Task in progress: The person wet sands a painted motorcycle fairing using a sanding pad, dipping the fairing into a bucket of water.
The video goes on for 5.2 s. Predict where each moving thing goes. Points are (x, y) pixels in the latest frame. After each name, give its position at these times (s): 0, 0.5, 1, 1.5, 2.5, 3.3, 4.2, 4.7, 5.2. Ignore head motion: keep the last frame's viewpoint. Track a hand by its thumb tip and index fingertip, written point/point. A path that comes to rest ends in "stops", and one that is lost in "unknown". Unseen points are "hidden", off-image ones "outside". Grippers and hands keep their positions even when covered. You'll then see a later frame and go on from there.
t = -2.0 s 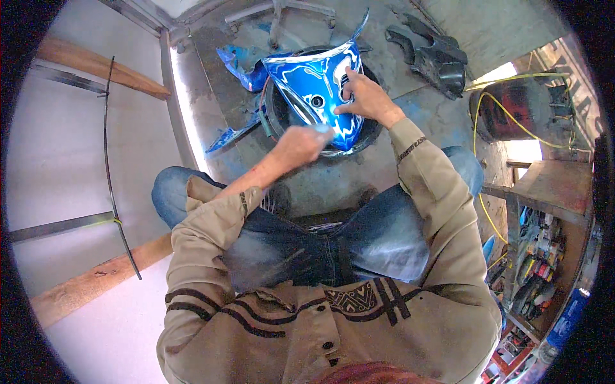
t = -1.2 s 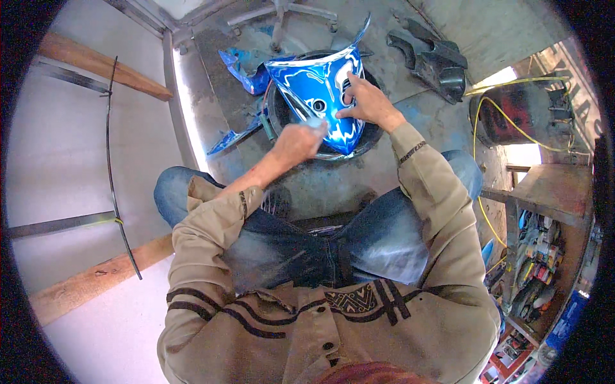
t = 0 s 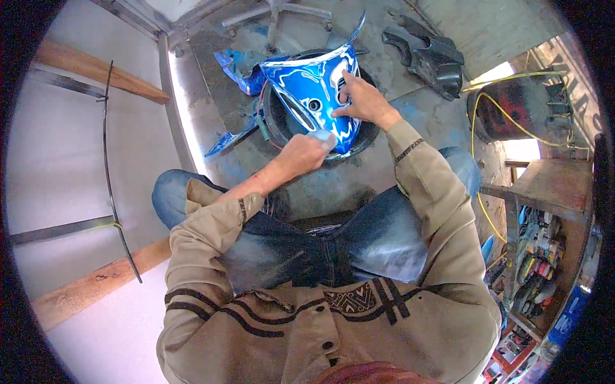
blue painted motorcycle fairing: (317, 94) (316, 93) (319, 92) (317, 86) (317, 86) (316, 92) (318, 92) (316, 95) (312, 106)
round red and blue sanding pad: (322, 138) (308, 112) (305, 107) (314, 112) (315, 112) (304, 100) (315, 115) (329, 145) (307, 118)
left hand: (323, 140)/(328, 132) (318, 124)/(322, 117) (304, 91)/(307, 90) (314, 101)/(313, 99) (301, 86)/(305, 99) (306, 102)/(312, 94) (308, 127)/(325, 111) (310, 138)/(327, 129) (297, 123)/(305, 114)
right hand: (337, 113)/(345, 93) (337, 113)/(346, 90) (334, 86)/(339, 78) (326, 102)/(328, 99) (327, 100)/(329, 98) (332, 98)/(332, 86) (337, 107)/(342, 73) (342, 127)/(339, 99) (331, 106)/(336, 88)

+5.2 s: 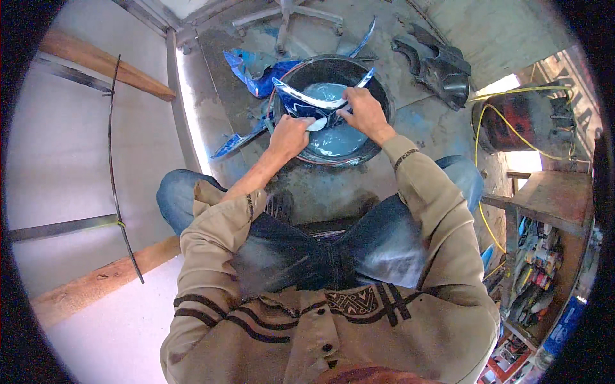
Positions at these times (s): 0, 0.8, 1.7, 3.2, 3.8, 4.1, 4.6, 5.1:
blue painted motorcycle fairing: (322, 111) (342, 96) (335, 101) (327, 111) (329, 106) (328, 107) (324, 102) (324, 103)
round red and blue sanding pad: (316, 124) (324, 105) (304, 93) (296, 91) (304, 100) (304, 96) (324, 119) (344, 153)
left hand: (306, 128)/(315, 119) (316, 110)/(324, 97) (304, 89)/(297, 84) (294, 76)/(298, 78) (296, 82)/(305, 83) (305, 87)/(308, 81) (321, 131)/(332, 116) (331, 157)/(348, 147)
right hand: (340, 113)/(346, 95) (356, 90)/(353, 75) (357, 100)/(365, 91) (357, 102)/(360, 111) (361, 98)/(360, 106) (356, 105)/(363, 106) (348, 106)/(355, 106) (348, 109)/(356, 109)

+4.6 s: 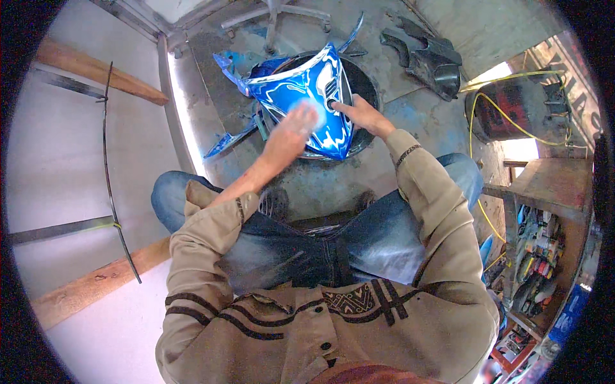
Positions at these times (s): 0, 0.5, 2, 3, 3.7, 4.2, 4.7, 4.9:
round red and blue sanding pad: (307, 115) (329, 147) (309, 122) (298, 110) (319, 149) (275, 125) (273, 114) (304, 136)
left hand: (305, 127)/(315, 112) (316, 152)/(333, 141) (312, 108)/(311, 107) (303, 125)/(320, 110) (304, 154)/(327, 143) (276, 137)/(295, 124) (281, 113)/(286, 100) (296, 144)/(311, 127)

